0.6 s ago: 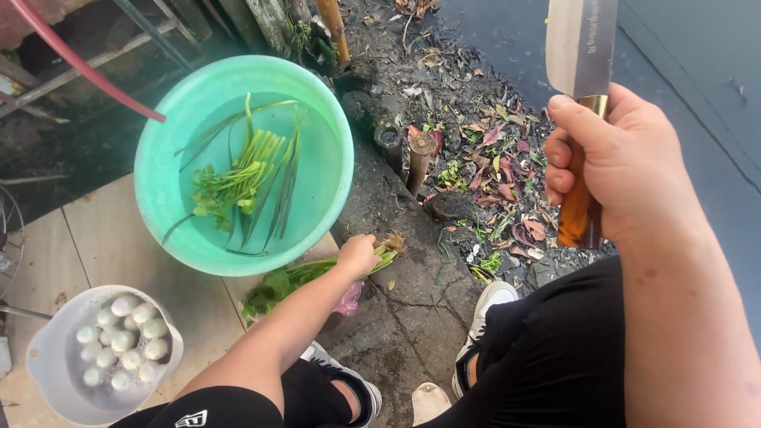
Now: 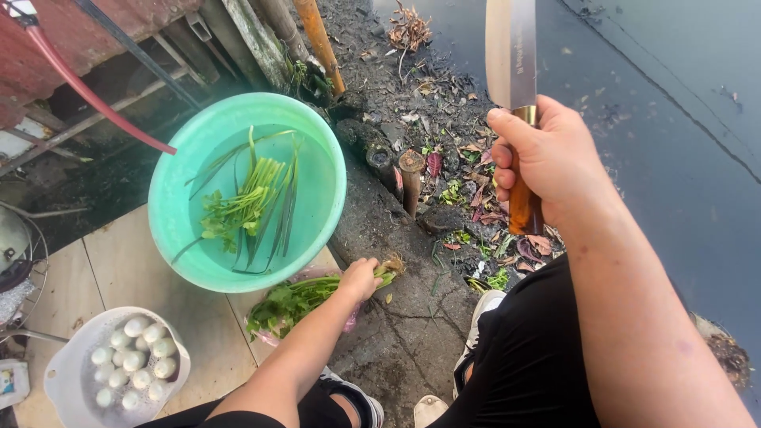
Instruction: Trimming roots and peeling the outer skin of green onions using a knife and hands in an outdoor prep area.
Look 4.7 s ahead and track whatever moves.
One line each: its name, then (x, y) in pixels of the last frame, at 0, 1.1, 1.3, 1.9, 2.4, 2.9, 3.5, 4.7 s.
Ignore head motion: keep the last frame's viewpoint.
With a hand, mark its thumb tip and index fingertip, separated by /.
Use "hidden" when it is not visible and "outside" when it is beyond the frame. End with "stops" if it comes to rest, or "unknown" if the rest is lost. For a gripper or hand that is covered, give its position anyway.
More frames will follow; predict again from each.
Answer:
large knife with wooden handle: (520, 101) (482, 108) (470, 112) (441, 124) (398, 227) (462, 188) (610, 85) (723, 6)
thick leafy celery stalk: (307, 296) (309, 300) (308, 310) (319, 291) (271, 275) (294, 242) (380, 116) (422, 171)
left hand: (383, 283)/(377, 274) (352, 283)/(359, 266) (341, 299)/(366, 249) (367, 254)/(366, 266) (324, 216)/(326, 228) (337, 108)/(357, 135) outside (567, 105)/(539, 151)
right hand: (490, 113)/(503, 121) (467, 145)/(462, 150) (461, 150)/(453, 149) (420, 175)/(413, 124) (382, 230)/(391, 224) (438, 152)/(452, 99) (617, 74)/(590, 73) (588, 97)/(682, 6)

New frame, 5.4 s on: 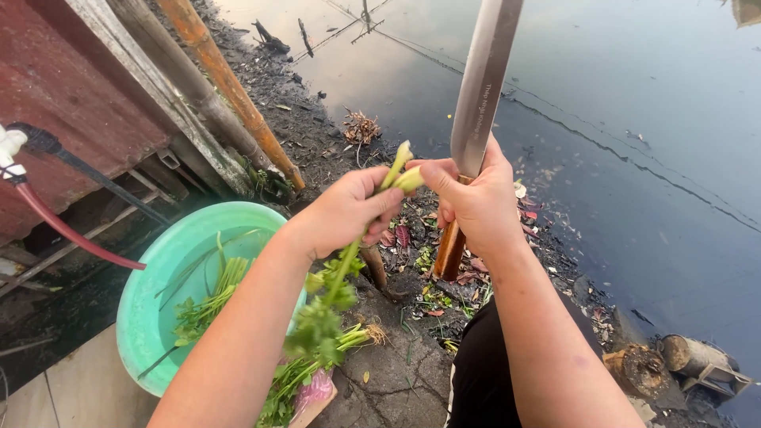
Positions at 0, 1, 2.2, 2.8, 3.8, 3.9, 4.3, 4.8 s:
large knife with wooden handle: (472, 137) (453, 152) (385, 220) (432, 175) (415, 185) (406, 185) (362, 191) (367, 179)
thick leafy celery stalk: (341, 269) (357, 272) (330, 49) (211, 295) stops
thin leafy celery stalk: (312, 361) (312, 361) (312, 361) (312, 361) (295, 348) (293, 344) (268, 273) (240, 247)
left hand: (405, 198)/(409, 210) (418, 219)/(419, 235) outside (229, 268)/(208, 267) (332, 328)/(338, 316) (328, 317)/(334, 316) (327, 226)/(331, 237) (340, 167)/(347, 193)
right hand: (423, 168)/(451, 142) (393, 188)/(421, 146) (374, 237)/(388, 215) (423, 180)/(428, 177) (395, 190)/(399, 184) (389, 192)/(392, 189) (369, 187)/(353, 185) (383, 172)/(347, 182)

